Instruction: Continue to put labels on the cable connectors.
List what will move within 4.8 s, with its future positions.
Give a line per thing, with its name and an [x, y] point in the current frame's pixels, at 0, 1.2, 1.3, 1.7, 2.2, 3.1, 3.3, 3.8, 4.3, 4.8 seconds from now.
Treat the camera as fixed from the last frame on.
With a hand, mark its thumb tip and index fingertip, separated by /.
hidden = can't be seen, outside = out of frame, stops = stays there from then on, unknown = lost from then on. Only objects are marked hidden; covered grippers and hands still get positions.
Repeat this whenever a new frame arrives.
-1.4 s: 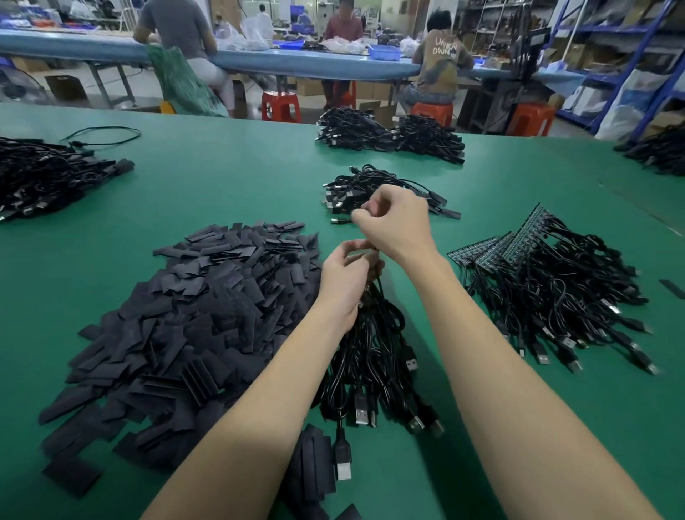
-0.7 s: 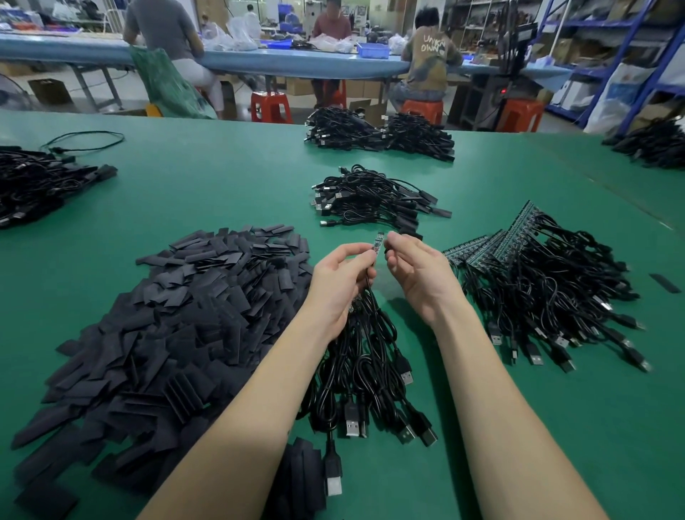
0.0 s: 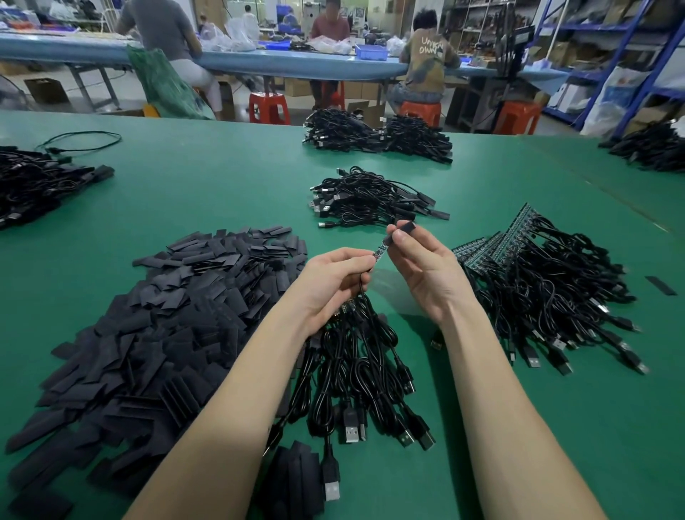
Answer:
black USB cable with small circuit board: [367, 316] [360, 322] [360, 321] [363, 313] [363, 314] [369, 311] [368, 311] [374, 301] [389, 234] [382, 212]
flat black sleeve: [401, 232] [387, 250] [377, 258] [397, 241] [395, 244] [377, 233] [377, 239] [393, 230] [441, 217] [412, 236]
left hand: [374, 263]/[376, 259] [359, 273]/[344, 261] [361, 275]/[345, 264] [370, 257]/[368, 247] [375, 263]/[376, 257] [370, 257]/[365, 246] [370, 256]/[363, 247] [385, 261]/[370, 243] [396, 249]/[388, 236] [352, 210]/[357, 198]
right hand: [394, 237]/[395, 224] [381, 265]/[382, 247] [374, 268]/[373, 252] [390, 242]/[392, 236] [388, 245]/[387, 244] [373, 235]/[379, 212] [375, 235]/[378, 217] [390, 229]/[396, 214] [457, 213]/[441, 218] [390, 229]/[377, 245]

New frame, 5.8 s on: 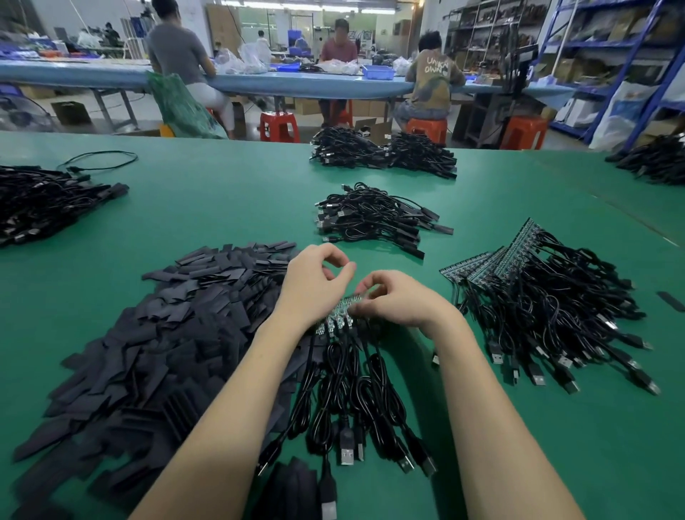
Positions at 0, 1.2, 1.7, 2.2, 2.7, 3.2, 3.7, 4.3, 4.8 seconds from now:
bunch of USB cables on circuit board strip: [345, 384] [341, 360] [332, 362] [327, 372] stops
flat black sleeve: hidden hidden hidden hidden hidden [387, 288] [398, 251] [393, 253] [389, 275]
left hand: [353, 264]/[348, 268] [362, 273]/[370, 270] [364, 279]/[357, 275] [368, 271]/[364, 271] [365, 281]/[360, 270] [378, 279]/[365, 271] [381, 280]/[373, 273] [378, 288]/[373, 281] [375, 312]/[373, 303]
right hand: [347, 309]/[356, 299] [361, 270]/[343, 270] [362, 266]/[364, 269] [364, 260]/[368, 258] [371, 331]/[358, 324] [386, 289]/[388, 287] [398, 246]/[392, 239] [392, 254]/[390, 242] [389, 276]/[381, 263]

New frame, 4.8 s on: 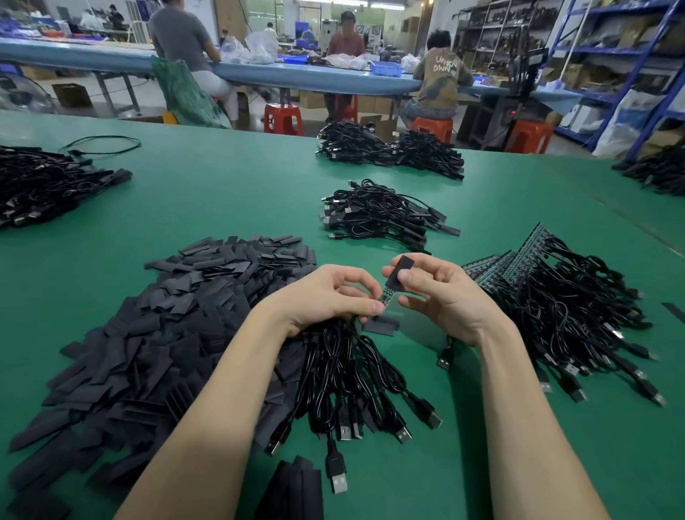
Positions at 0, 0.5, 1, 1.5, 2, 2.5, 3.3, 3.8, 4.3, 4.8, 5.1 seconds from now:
black USB cable with small circuit board: [380, 367] [382, 365] [381, 366] [386, 358] [378, 347] [377, 347] [376, 348] [376, 347] stops
flat black sleeve: [399, 273] [409, 267] [401, 272] [407, 264] [416, 258] [419, 259] [419, 259] [420, 259] [413, 259] stops
left hand: [383, 310]/[380, 302] [386, 306]/[386, 296] [384, 306]/[382, 297] [393, 283]/[381, 275] [396, 282]/[395, 278] stops
right hand: [399, 275]/[391, 262] [410, 272]/[403, 257] [399, 278]/[397, 262] [405, 266]/[397, 256] [413, 257]/[407, 253] [412, 259]/[404, 254] [414, 260]/[410, 252] [416, 258]/[410, 253] [410, 261]/[403, 253] stops

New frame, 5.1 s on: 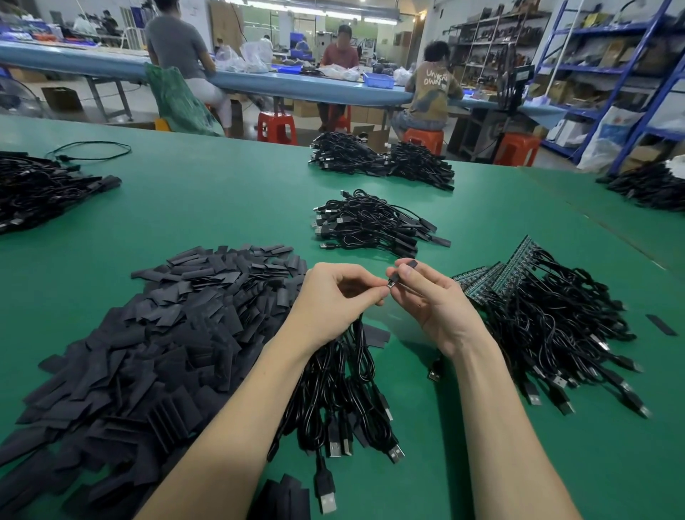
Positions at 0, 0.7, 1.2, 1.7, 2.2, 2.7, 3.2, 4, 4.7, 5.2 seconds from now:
bunch of USB cables on circuit board strip: [323, 389] [323, 389] [323, 389] [323, 389] [323, 389] [323, 389] [323, 389] [332, 379] [323, 369] [313, 383]
black USB cable with small circuit board: [363, 357] [363, 356] [364, 355] [373, 323] [384, 277] [379, 234] [387, 233] hidden hidden hidden
flat black sleeve: [405, 271] [387, 271] [384, 272] [408, 258] [439, 249] [413, 253] stops
black USB cable with small circuit board: hidden hidden hidden hidden hidden [358, 405] [358, 405] [368, 403] [373, 397] [366, 362]
left hand: [387, 290]/[388, 287] [383, 290]/[376, 281] [379, 289]/[372, 282] [395, 297]/[380, 280] [392, 289]/[374, 274] [367, 247]/[363, 230] [385, 258]/[375, 245] [352, 268]/[351, 271] [351, 276]/[358, 273] [357, 265]/[357, 272]
right hand: [402, 270]/[395, 264] [387, 267]/[385, 248] [383, 267]/[384, 251] [409, 252]/[412, 240] [445, 241]/[449, 233] [433, 261]/[448, 260] [416, 265]/[419, 263] [346, 299]/[352, 290] [354, 281]/[345, 280] [360, 262]/[360, 257]

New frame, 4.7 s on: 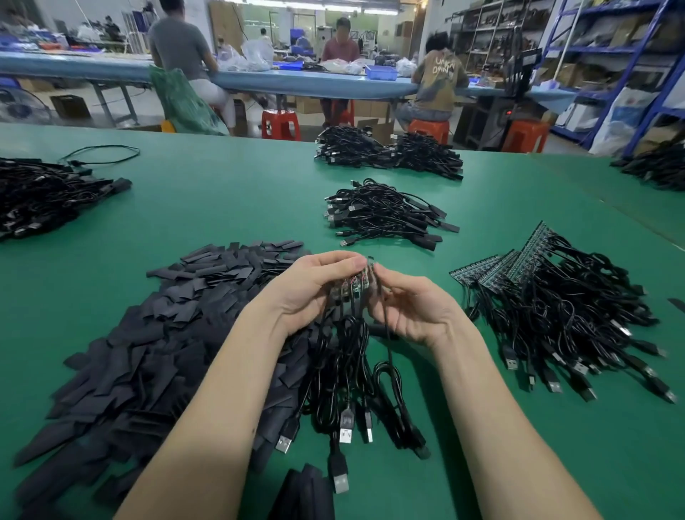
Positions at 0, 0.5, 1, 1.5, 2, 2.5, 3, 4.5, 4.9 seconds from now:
bunch of USB cables on circuit board strip: [340, 359] [330, 374] stops
black USB cable with small circuit board: [391, 386] [382, 352] [358, 344] stops
flat black sleeve: [389, 323] [389, 323] [382, 327] [393, 267] [412, 240] [404, 246] [400, 257] [396, 252] [396, 251]
left hand: [365, 266]/[371, 263] [370, 256]/[370, 262] [362, 259]/[356, 255] [363, 260]/[364, 260] [372, 269]/[379, 272] [373, 271]/[379, 276] [371, 281]/[378, 285] [378, 273]/[379, 263] [382, 273]/[377, 271]
right hand: [368, 271]/[359, 270] [373, 252]/[372, 248] [373, 340]/[377, 327] [387, 269]/[399, 267] [410, 240]/[407, 231] [398, 251]/[400, 239] [398, 260]/[397, 248] [391, 253]/[382, 254] [392, 249]/[383, 253]

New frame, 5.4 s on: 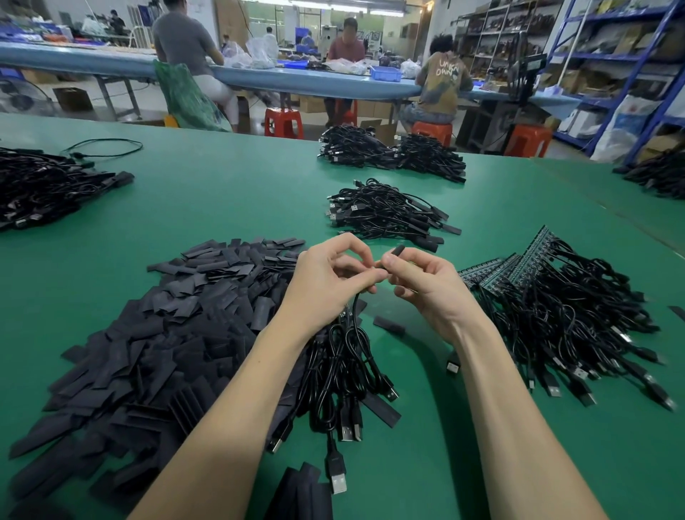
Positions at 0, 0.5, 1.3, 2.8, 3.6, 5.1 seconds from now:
black USB cable with small circuit board: [359, 344] [363, 343] [362, 343] [396, 230] [388, 236] [388, 236]
flat black sleeve: [393, 255] [391, 254] [389, 257] [432, 243] stops
black USB cable with small circuit board: hidden hidden hidden hidden [350, 367] [365, 347]
left hand: [386, 275]/[370, 268] [381, 271]/[376, 265] [381, 271]/[375, 270] [393, 233]/[393, 232] [351, 261]/[354, 264] [356, 257]/[353, 255]
right hand: [383, 259]/[384, 264] [387, 253]/[390, 236] [384, 255]/[388, 239] [409, 264]/[408, 263] [341, 294]/[350, 288] [373, 257]/[376, 257]

